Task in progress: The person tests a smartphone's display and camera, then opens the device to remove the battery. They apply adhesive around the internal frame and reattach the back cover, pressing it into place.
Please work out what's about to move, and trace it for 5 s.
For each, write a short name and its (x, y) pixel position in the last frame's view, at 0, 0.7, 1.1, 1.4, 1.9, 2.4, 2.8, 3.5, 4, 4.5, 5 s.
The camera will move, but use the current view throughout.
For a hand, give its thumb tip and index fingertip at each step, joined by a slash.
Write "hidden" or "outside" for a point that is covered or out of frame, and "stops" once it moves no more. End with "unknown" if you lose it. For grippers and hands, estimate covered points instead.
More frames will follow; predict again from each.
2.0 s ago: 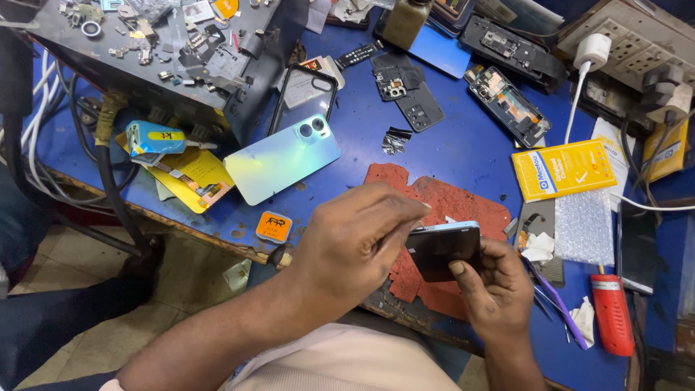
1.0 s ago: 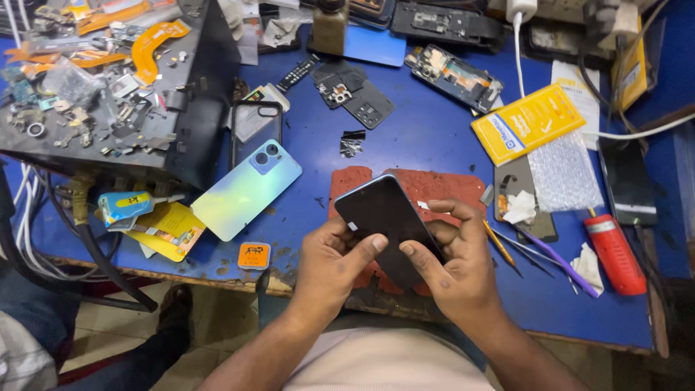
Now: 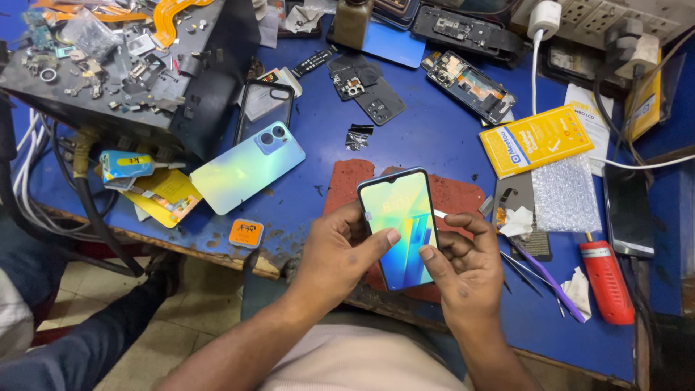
smartphone with blue frame: (400, 229) (431, 231) (425, 224) (422, 231) (418, 111) (413, 117) (416, 117) (420, 122) (424, 128) (419, 119) (419, 123)
left hand: (392, 232)/(395, 218) (389, 226)/(452, 222) (379, 212)/(444, 223) (377, 218)/(443, 226) (376, 92)/(446, 105) (375, 100)/(441, 112) (378, 101)/(440, 116) (383, 106)/(438, 122) (385, 116)/(427, 125) (383, 102)/(445, 117) (381, 108)/(442, 121)
right hand: (424, 251)/(448, 220) (447, 274)/(488, 214) (419, 318)/(426, 283) (456, 269)/(469, 208) (445, 170)/(457, 135) (435, 181)/(426, 161) (421, 189)/(410, 168) (417, 186)/(407, 162) (435, 173)/(426, 146) (442, 180)/(429, 156) (438, 183)/(423, 160)

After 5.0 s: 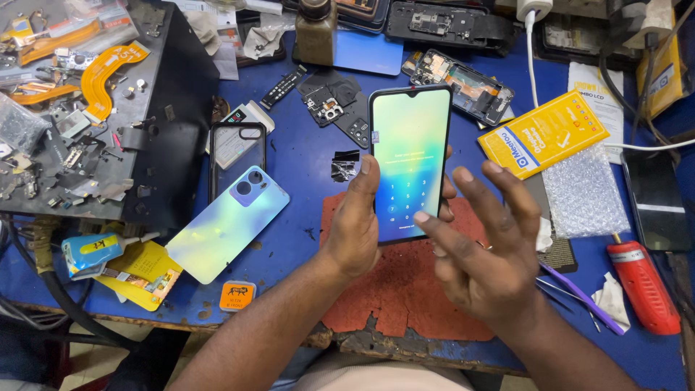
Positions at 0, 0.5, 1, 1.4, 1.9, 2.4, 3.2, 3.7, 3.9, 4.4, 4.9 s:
smartphone with blue frame: (409, 165) (413, 166) (403, 163) (404, 165) (411, 139) (95, 278) (64, 369) (272, 285) (286, 277) (294, 280) (217, 312)
left hand: (360, 156)/(437, 155) (366, 159)/(436, 159) (356, 152)/(438, 154) (356, 155)/(437, 156) (330, 168)/(441, 153) outside/(189, 187) outside/(134, 314) (210, 287)/(307, 266) (230, 279)/(320, 272) (243, 290)/(328, 260) (190, 335)/(254, 280)
right hand: (441, 232)/(420, 212) (447, 229)/(429, 206) (452, 245)/(431, 219) (476, 232)/(456, 214) (493, 219)/(486, 215) (424, 243)/(427, 243) (217, 319)/(213, 307) (373, 297)/(370, 281) (392, 306)/(391, 289) (422, 304)/(425, 279) (578, 150)/(563, 133)

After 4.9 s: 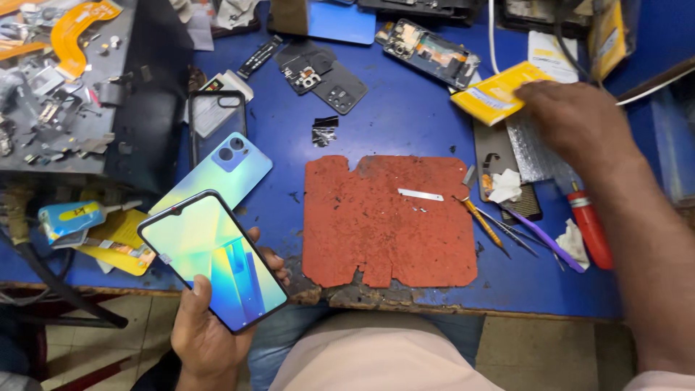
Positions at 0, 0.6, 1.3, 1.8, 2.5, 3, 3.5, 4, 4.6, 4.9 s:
smartphone with blue frame: (214, 261) (231, 257) (286, 256) (343, 244) (325, 238) (367, 239) (372, 229) (366, 233) (370, 248) (371, 248)
yellow Meetoo packet: (503, 93) (384, 255) (367, 263) stops
left hand: (191, 278)/(248, 235) (217, 281)/(267, 231) (233, 273)/(318, 229) (339, 274)/(357, 222) (413, 363)/(453, 276) (185, 88)/(112, 16) (353, 260)/(351, 228) (353, 252)/(351, 248) (365, 271)/(345, 275) (365, 274)/(348, 273)
right hand: (540, 102)/(526, 87) (385, 295)/(371, 268) (385, 286)/(377, 265) (369, 294)/(358, 245) (384, 314)/(374, 261) (397, 296)/(381, 236) (391, 285)/(383, 223) (385, 266)/(375, 236) (391, 271)/(369, 245) (390, 269)/(370, 245)

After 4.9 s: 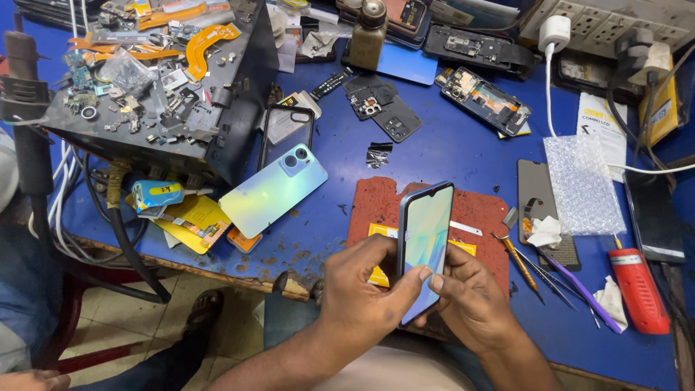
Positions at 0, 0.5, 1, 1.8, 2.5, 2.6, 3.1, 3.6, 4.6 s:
smartphone with blue frame: (425, 253) (383, 218) (378, 221) (369, 238) (394, 246) (413, 251) (435, 263) (444, 267) (421, 261)
left hand: (422, 270)/(406, 268) (388, 235)/(377, 214) (380, 237)/(372, 218) (388, 252)/(374, 231) (401, 256)/(415, 213) (411, 256)/(427, 243) (426, 278)/(426, 255) (424, 269)/(430, 255) (347, 242)/(353, 230)
right hand: (438, 277)/(418, 255) (429, 269)/(437, 239) (428, 266)/(438, 247) (424, 273)/(439, 257) (410, 288)/(433, 264) (409, 283)/(432, 261) (422, 276)/(432, 255) (426, 272)/(435, 254) (432, 281)/(421, 283)

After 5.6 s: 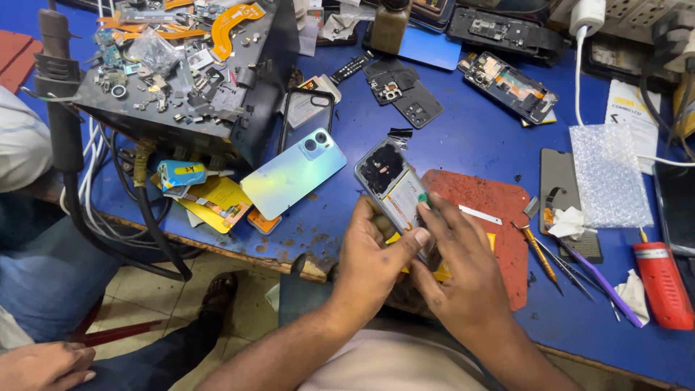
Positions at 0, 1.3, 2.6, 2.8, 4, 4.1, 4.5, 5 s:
smartphone with blue frame: (402, 202) (458, 196) (515, 118) (498, 128) stops
left hand: (420, 233)/(402, 204) (402, 221)/(419, 201) (486, 145)/(495, 127) (482, 139)/(489, 126) (475, 150)/(487, 131) stops
right hand: (415, 263)/(424, 206) (476, 253)/(458, 202) (507, 179)/(511, 121) (494, 183)/(495, 135) (501, 170)/(495, 134) (503, 169)/(493, 134) (518, 157)/(494, 132) (524, 152)/(491, 132)

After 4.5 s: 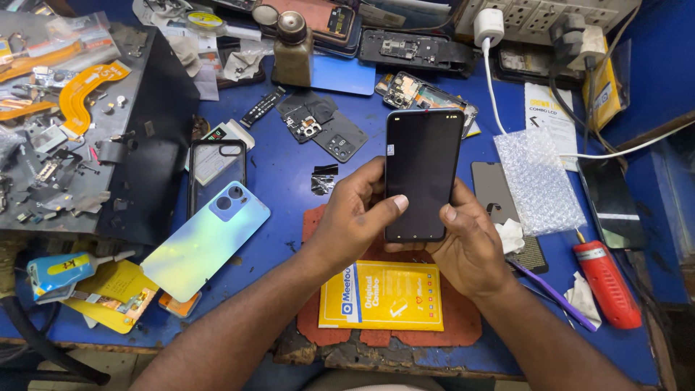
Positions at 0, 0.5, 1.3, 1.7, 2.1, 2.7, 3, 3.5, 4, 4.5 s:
left hand: (403, 203)/(413, 177) (402, 205)/(413, 177) (411, 205)/(414, 176) (402, 203)/(410, 171) (402, 202)/(414, 175) (405, 201)/(416, 172) (404, 201)/(416, 170) (400, 193)/(418, 169) (396, 189)/(416, 169) (394, 190)/(417, 169)
right hand: (448, 207)/(421, 177) (452, 202)/(419, 177) (450, 206)/(418, 179) (453, 206)/(421, 174) (456, 200)/(416, 174) (463, 198)/(422, 173) (463, 197)/(419, 172) (444, 224)/(420, 175) (444, 238)/(421, 173) (444, 232)/(420, 176)

